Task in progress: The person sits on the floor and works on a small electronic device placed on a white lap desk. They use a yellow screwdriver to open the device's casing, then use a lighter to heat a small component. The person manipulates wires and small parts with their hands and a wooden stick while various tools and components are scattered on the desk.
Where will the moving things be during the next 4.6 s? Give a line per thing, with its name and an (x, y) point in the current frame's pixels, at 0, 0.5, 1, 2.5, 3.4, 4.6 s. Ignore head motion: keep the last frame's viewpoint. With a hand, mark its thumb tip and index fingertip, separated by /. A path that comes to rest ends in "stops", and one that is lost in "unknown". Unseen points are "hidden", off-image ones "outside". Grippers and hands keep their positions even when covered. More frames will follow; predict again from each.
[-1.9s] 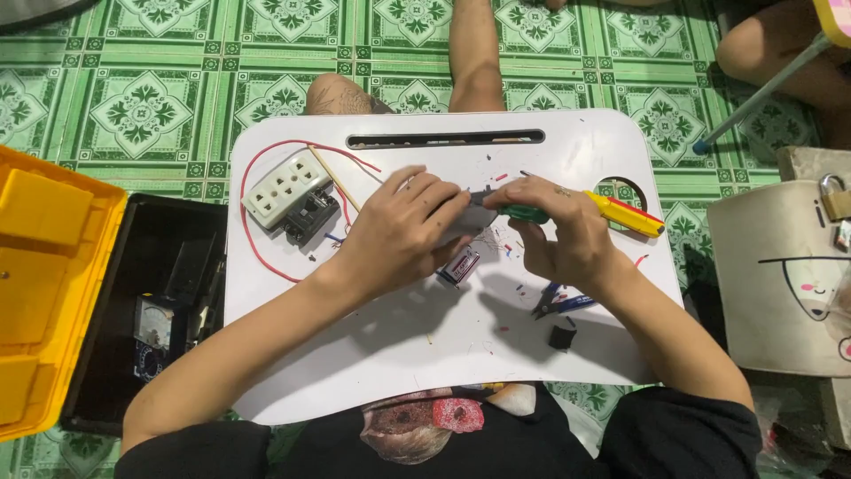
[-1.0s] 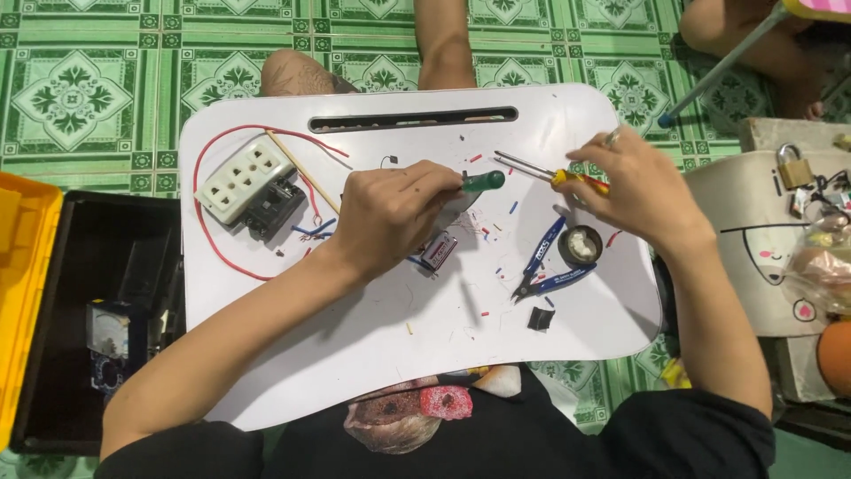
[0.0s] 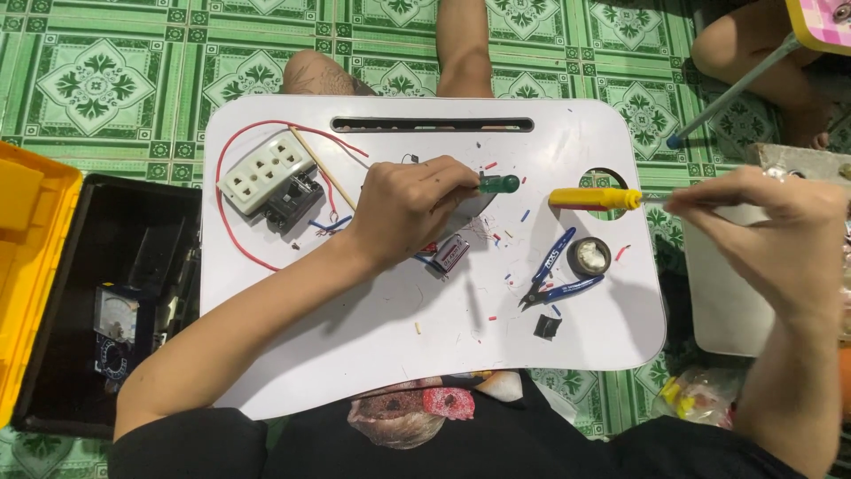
yellow and red screwdriver: (614, 200) (582, 199) (579, 186) (580, 213) (560, 217) (489, 177)
small green screwdriver: (495, 184) (495, 185) (494, 203) (482, 192) hidden (428, 108)
black analog multimeter: (468, 210) (468, 210) (461, 215) (462, 212) (465, 208) (451, 212)
left hand: (476, 185)/(470, 186) (477, 188)/(467, 191) (479, 196)/(471, 189) (478, 195)/(473, 194) (473, 190)/(474, 185) (446, 143)/(449, 144)
right hand: (663, 209)/(676, 196) (612, 219)/(627, 211) (633, 211)/(630, 198) (630, 256)/(632, 246) (618, 254)/(609, 248) (475, 203)/(475, 200)

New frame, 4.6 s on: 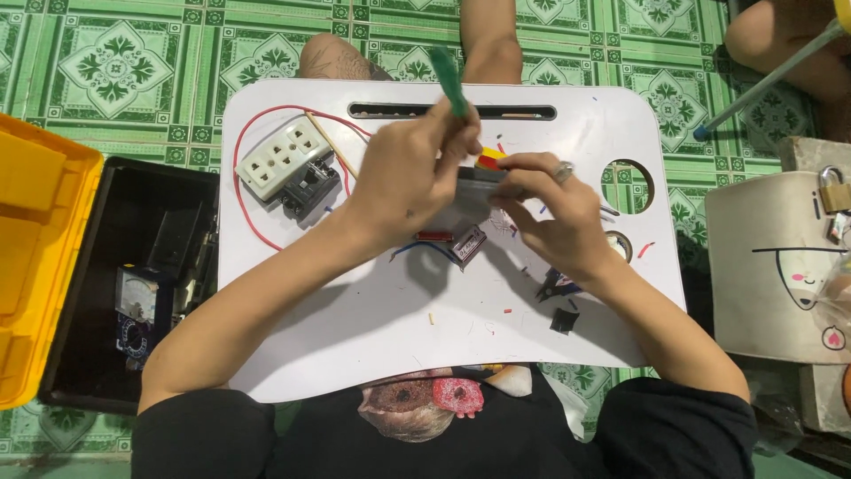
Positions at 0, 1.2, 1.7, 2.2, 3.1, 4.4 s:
small green screwdriver: (452, 90) hidden hidden hidden hidden (431, 215)
black analog multimeter: (471, 200) (508, 233) (506, 235) (508, 236) (507, 244) (523, 249)
left hand: (470, 128)/(473, 129) (510, 285)/(523, 175) (513, 293)/(520, 175) (509, 291)/(516, 175) (499, 300)/(536, 209) (487, 308)/(558, 245)
right hand: (496, 192)/(496, 188) (571, 300)/(536, 165) (514, 300)/(539, 175) (517, 294)/(542, 177) (505, 304)/(541, 184) (499, 290)/(555, 189)

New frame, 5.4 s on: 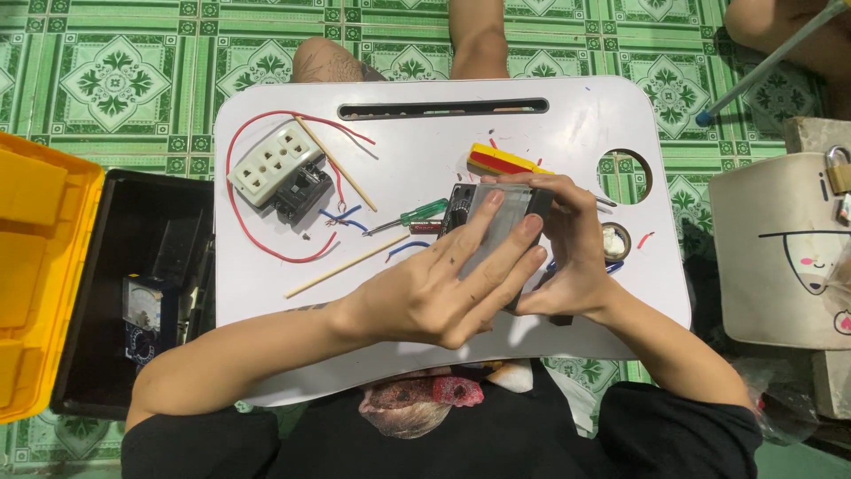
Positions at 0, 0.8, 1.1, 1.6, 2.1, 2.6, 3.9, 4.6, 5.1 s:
black analog multimeter: (497, 237) (491, 252) (503, 254) (504, 258) (504, 251) (503, 231) (510, 250) (509, 251) (513, 259)
clear plastic meter cover: (505, 229) (488, 255) (496, 254) (496, 260) (497, 254) (505, 227) (512, 250) (502, 251) (506, 259)
left hand: (517, 274)/(538, 246) (487, 305)/(518, 221) (509, 309)/(518, 223) (502, 314)/(520, 233) (506, 312)/(525, 223) (479, 290)/(523, 191) (496, 314)/(522, 195) (494, 316)/(532, 228) (490, 310)/(532, 230)
right hand: (498, 303)/(534, 189) (498, 299)/(524, 189) (501, 307)/(541, 188) (506, 309)/(540, 197) (505, 300)/(540, 188) (516, 279)/(543, 167) (519, 311)/(559, 185) (509, 302)/(546, 188) (512, 316)/(560, 193)

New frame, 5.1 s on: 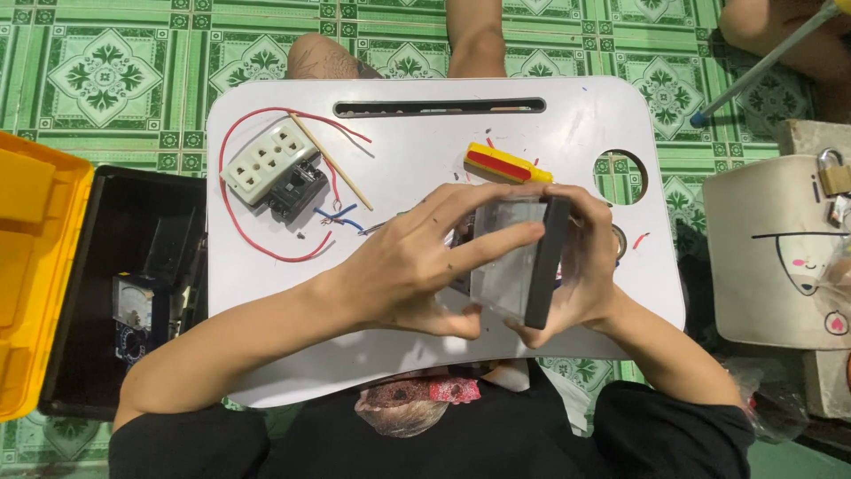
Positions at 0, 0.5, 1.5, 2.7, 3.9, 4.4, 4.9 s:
black analog multimeter: (513, 261) (502, 253) (488, 243) (489, 259) (544, 235) (539, 198) (496, 201)
clear plastic meter cover: (505, 261) (502, 253) (485, 246) (478, 259) (404, 125) (415, 150) (401, 149)
left hand: (489, 312)/(533, 232) (478, 310)/(524, 221) (482, 294)/(531, 223) (488, 313)/(509, 242) (390, 121)/(405, 98) (397, 151)/(412, 138) (476, 264)/(501, 161)
right hand: (511, 317)/(561, 195) (517, 306)/(534, 185) (495, 291)/(528, 168) (499, 309)/(524, 195) (580, 283)/(588, 146) (590, 205)/(590, 115) (552, 274)/(559, 125)

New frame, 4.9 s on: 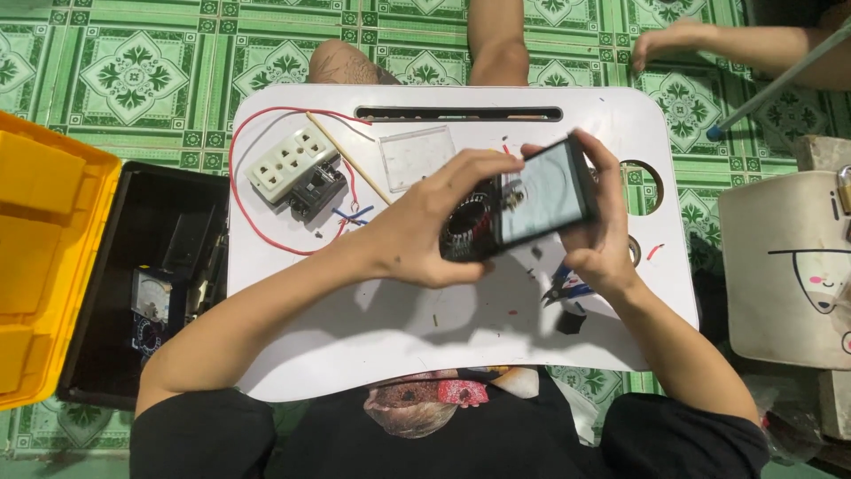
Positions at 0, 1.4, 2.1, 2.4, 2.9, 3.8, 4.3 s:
yellow and red screwdriver: (529, 173) (529, 173) (529, 173) (532, 173) (534, 173) (700, 111) (578, 226)
black analog multimeter: (513, 206) (520, 274) (522, 276) (511, 202) (449, 106) (495, 301) (492, 254)
9-volt battery: (481, 247) (481, 247) (481, 247) (481, 247) (481, 247) (480, 223) (488, 192)
left hand: (492, 267)/(520, 167) (491, 320)/(529, 245) (483, 326)/(533, 246) (483, 266)/(512, 183) (463, 162)/(443, 91) (467, 348)/(508, 283) (478, 311)/(495, 236)
right hand: (567, 280)/(578, 134) (552, 282)/(559, 288) (571, 277)/(575, 290) (586, 269)/(615, 197) (542, 190)/(536, 160) (659, 132)/(714, 102) (544, 264)/(579, 220)

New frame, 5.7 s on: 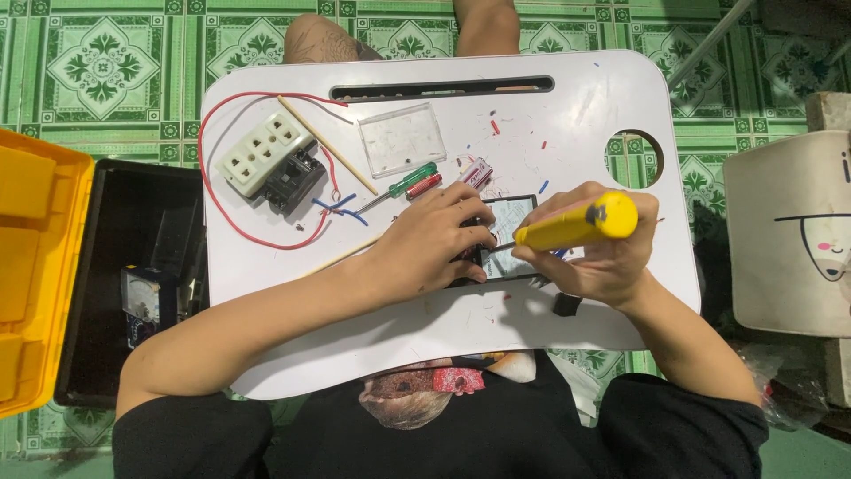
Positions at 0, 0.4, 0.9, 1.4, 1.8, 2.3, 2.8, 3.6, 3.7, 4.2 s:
yellow and red screwdriver: (561, 229) (554, 228) (550, 236) (536, 246) (531, 263) (549, 221) (550, 223) (621, 182) (632, 179) (637, 166)
left hand: (484, 278)/(485, 246) (486, 280)/(485, 249) (484, 277)/(481, 247) (484, 277)/(487, 245) (481, 274)/(485, 245) (485, 274)/(485, 245) (486, 273)/(486, 245) (489, 244)/(488, 239) (488, 245)/(490, 237) (389, 133)/(390, 135)
right hand: (521, 253)/(582, 208) (521, 262)/(525, 216) (529, 262)/(518, 212) (510, 264)/(503, 208) (518, 279)/(492, 208) (521, 247)/(508, 212) (514, 250)/(500, 232) (558, 226)/(555, 202) (563, 222)/(559, 200) (566, 213)/(564, 190)

